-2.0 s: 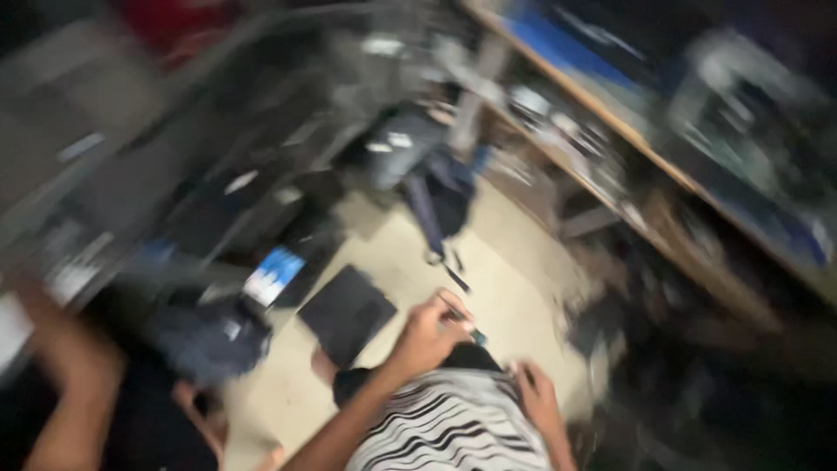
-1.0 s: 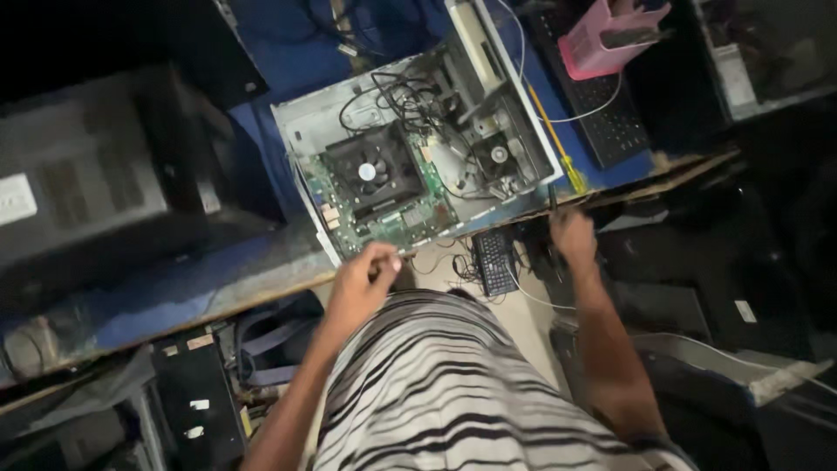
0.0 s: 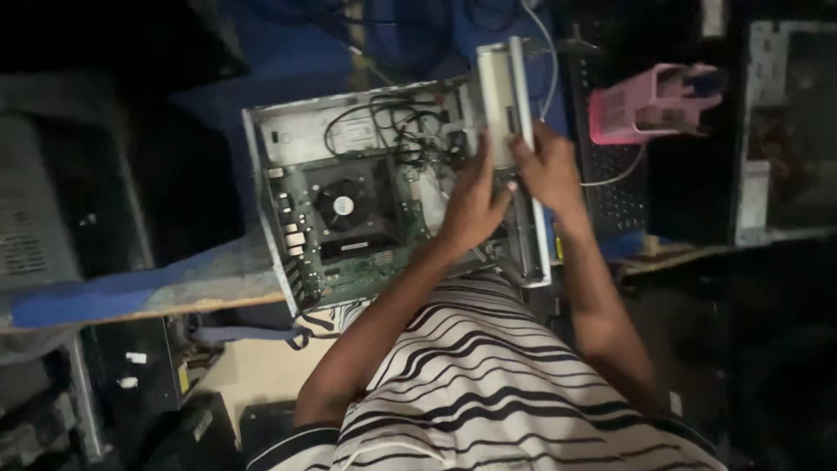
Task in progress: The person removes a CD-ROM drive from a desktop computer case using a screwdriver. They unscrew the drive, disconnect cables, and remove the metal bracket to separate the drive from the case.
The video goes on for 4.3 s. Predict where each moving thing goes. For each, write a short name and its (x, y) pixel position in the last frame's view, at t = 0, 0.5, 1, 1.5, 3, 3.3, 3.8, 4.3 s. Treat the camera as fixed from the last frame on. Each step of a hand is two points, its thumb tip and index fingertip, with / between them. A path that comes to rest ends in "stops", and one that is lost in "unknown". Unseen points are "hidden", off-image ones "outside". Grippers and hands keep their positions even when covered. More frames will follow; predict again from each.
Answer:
open desktop computer case: (392, 194) (397, 197) (389, 201) (367, 202) (341, 161) (342, 160) (361, 190) (372, 196)
hinged metal drive bracket: (521, 164) (544, 166) (539, 168) (469, 181) (488, 190) (487, 190) (443, 200) (440, 209)
left hand: (514, 188)/(482, 131) (471, 169)/(475, 153) (471, 57)/(470, 84) (454, 116)/(441, 108) (480, 203)/(439, 154) (474, 193)/(435, 146) (433, 152)/(404, 114) (426, 136)/(391, 116)
right hand: (511, 137)/(514, 128) (523, 143)/(520, 143) (522, 146)/(518, 147) (457, 164)/(460, 144) (573, 113)/(525, 96) (570, 109)/(523, 91) (507, 104)/(486, 122) (500, 117)/(488, 141)

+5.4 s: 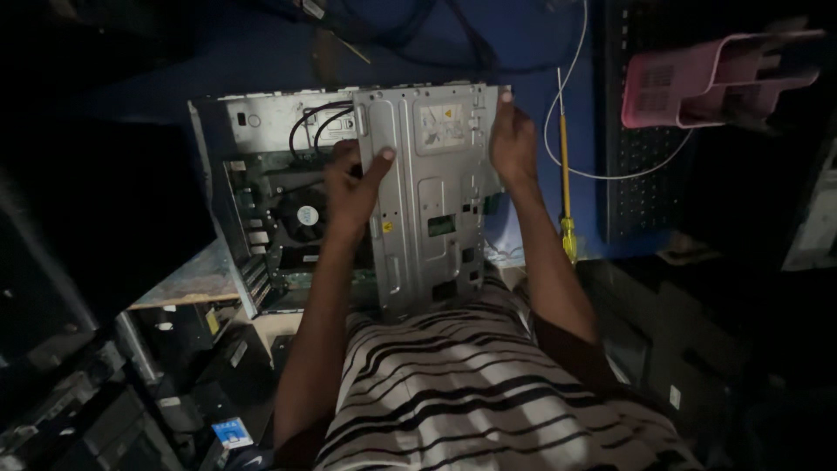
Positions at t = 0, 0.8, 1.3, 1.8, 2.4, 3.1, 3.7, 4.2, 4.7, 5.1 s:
open desktop computer case: (343, 200) (345, 203) (321, 222) (325, 241) (288, 265) (267, 256) (283, 252) (312, 231) (326, 237) (325, 237)
hinged metal drive bracket: (425, 199) (424, 196) (390, 208) (395, 220) (361, 252) (346, 245) (356, 247) (448, 244) (447, 232) (440, 231)
silver CD-ROM drive: hidden (519, 133) (537, 102) (541, 198) (265, 341) (226, 333) (231, 339) (287, 314) outside outside
left hand: (390, 153)/(390, 157) (384, 154)/(357, 139) (335, 172)/(305, 161) (388, 246)/(354, 193) (248, 357)/(236, 330) (218, 343)/(209, 321) (215, 340)/(207, 310) (271, 316)/(264, 285) outside outside
right hand: (509, 93)/(496, 128) (560, 88)/(540, 118) (603, 49)/(583, 99) (630, 139)/(591, 125) (333, 311)/(364, 224) (389, 286)/(375, 229) (397, 282)/(391, 232) (484, 279)/(480, 228) stops

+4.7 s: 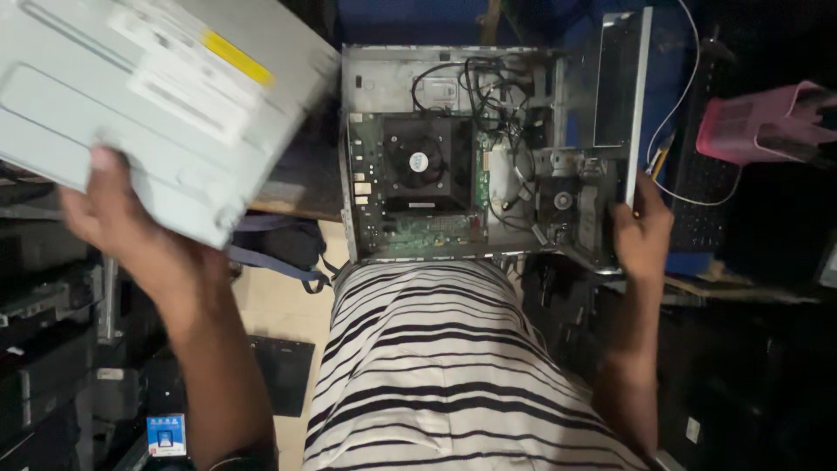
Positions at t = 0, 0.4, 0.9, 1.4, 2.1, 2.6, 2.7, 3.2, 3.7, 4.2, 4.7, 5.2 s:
open desktop computer case: (471, 154) (467, 157) (467, 150) (453, 155) (453, 150) (453, 150) (453, 150) (453, 150) (453, 150) (473, 137) (488, 140) (488, 140)
hinged metal drive bracket: (628, 141) (621, 140) (617, 147) (538, 145) (547, 133) (531, 139) (527, 141) (527, 136) (519, 140) (542, 144) (559, 145) (559, 145)
silver CD-ROM drive: (157, 92) (157, 69) (169, 60) stops
left hand: (117, 170)/(100, 137) (58, 162)/(69, 107) (444, 150)/(473, 104) (433, 111)/(450, 81) (462, 102)/(465, 97) (449, 126)/(457, 118) (442, 125)/(455, 117) (436, 122)/(452, 115) (410, 134)/(411, 103) (385, 158)/(361, 128) (447, 207)/(428, 127) (403, 273)/(373, 174)
right hand: (621, 209)/(627, 171) (618, 209)/(625, 171) (614, 212)/(624, 166) (494, 211)/(521, 155) (527, 214)/(546, 162) (489, 210)/(504, 157) (490, 210)/(504, 158) (479, 205)/(495, 158) (457, 191)/(483, 155) (566, 196)/(576, 184) (670, 174)/(683, 163) (661, 173)/(686, 151)

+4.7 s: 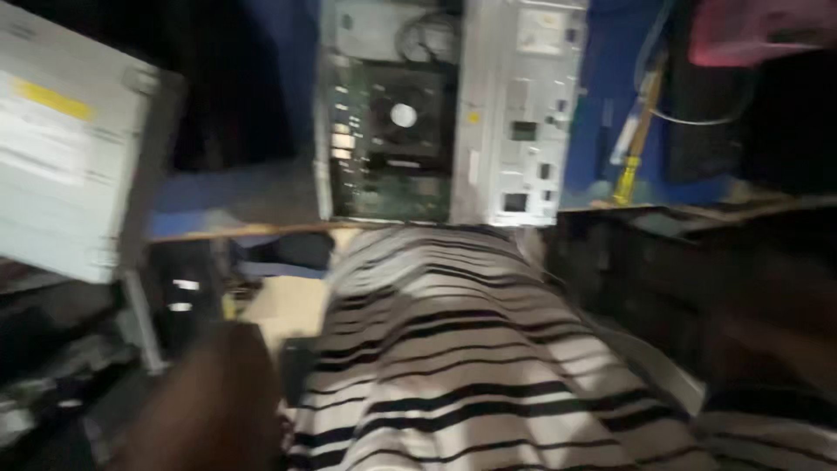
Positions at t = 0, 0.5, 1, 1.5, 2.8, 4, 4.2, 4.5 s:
silver CD-ROM drive: (65, 144) (65, 144) (65, 144) (38, 159) (422, 142) (502, 151) stops
small black screwdriver: (604, 141) (604, 141) (605, 137) hidden (661, 174) (634, 196) stops
left hand: (378, 224)/(336, 143) (329, 316)/(272, 220) outside (42, 229)/(66, 192) (395, 189)/(380, 156) (474, 182)/(447, 200) stops
right hand: (642, 115)/(656, 98) (632, 116)/(657, 84) (601, 134)/(628, 116) (640, 123)/(641, 130) (693, 198)/(699, 207) (643, 195)/(661, 195) (640, 198)/(655, 197) (625, 198)/(647, 190)

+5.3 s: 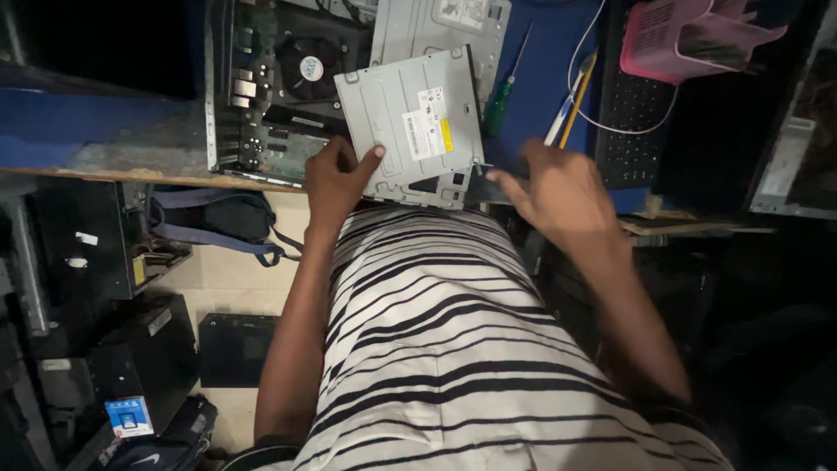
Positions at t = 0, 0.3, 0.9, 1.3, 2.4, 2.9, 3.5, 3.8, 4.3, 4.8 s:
silver CD-ROM drive: (409, 118) (410, 119) (411, 121) (411, 115) (407, 136) (409, 124) (409, 122) (409, 120) (406, 120) (411, 101)
small black screwdriver: (513, 169) (510, 171) (517, 175) (535, 177) (626, 180) (564, 184) (524, 128) (524, 128) (527, 130) (532, 132)
green-handled screwdriver: (502, 98) (502, 98) (502, 98) (502, 98) (502, 98) (502, 98) (502, 98) (502, 98) (527, 82) (590, 185)
left hand: (381, 150)/(350, 172) (382, 152)/(350, 171) (391, 155)/(350, 119) (440, 188)/(457, 72) (379, 157)/(385, 86) (432, 190)/(453, 91) (436, 185)/(452, 92) (434, 186)/(453, 93) (435, 184)/(451, 90) (442, 166)/(451, 69)
right hand: (497, 176)/(526, 167) (500, 181)/(511, 170) (509, 187)/(516, 171) (531, 186)/(542, 172) (639, 186)/(642, 185) (565, 190)/(571, 186) (517, 145)/(535, 137) (513, 144)/(535, 136) (525, 99)/(535, 106) (608, 175)/(628, 182)

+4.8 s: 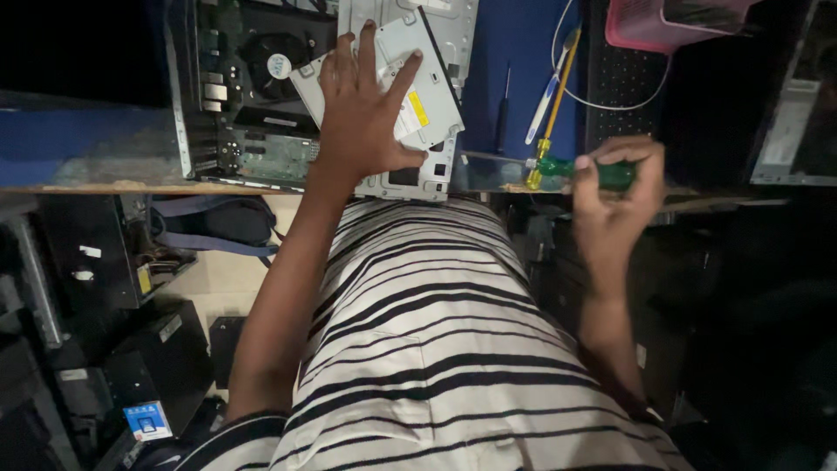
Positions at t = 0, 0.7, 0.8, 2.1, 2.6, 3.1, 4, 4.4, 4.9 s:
green-handled screwdriver: (562, 167) (542, 154) (534, 150) (474, 125) (487, 131) (491, 142) (495, 135) stops
left hand: (420, 157)/(417, 55) (417, 157)/(414, 56) (416, 156)/(414, 55) (469, 146)/(472, 129) (492, 147)/(496, 114) (484, 154)/(485, 114) (480, 150)/(483, 128) (483, 145)/(480, 118) (474, 143)/(472, 125)
right hand: (584, 156)/(605, 162) (552, 147)/(570, 148) (535, 145)/(561, 137) (495, 125)/(484, 106) (498, 124)/(520, 102) (497, 148)/(516, 123) (497, 152)/(508, 124) (498, 146)/(515, 119) (499, 154)/(507, 113)

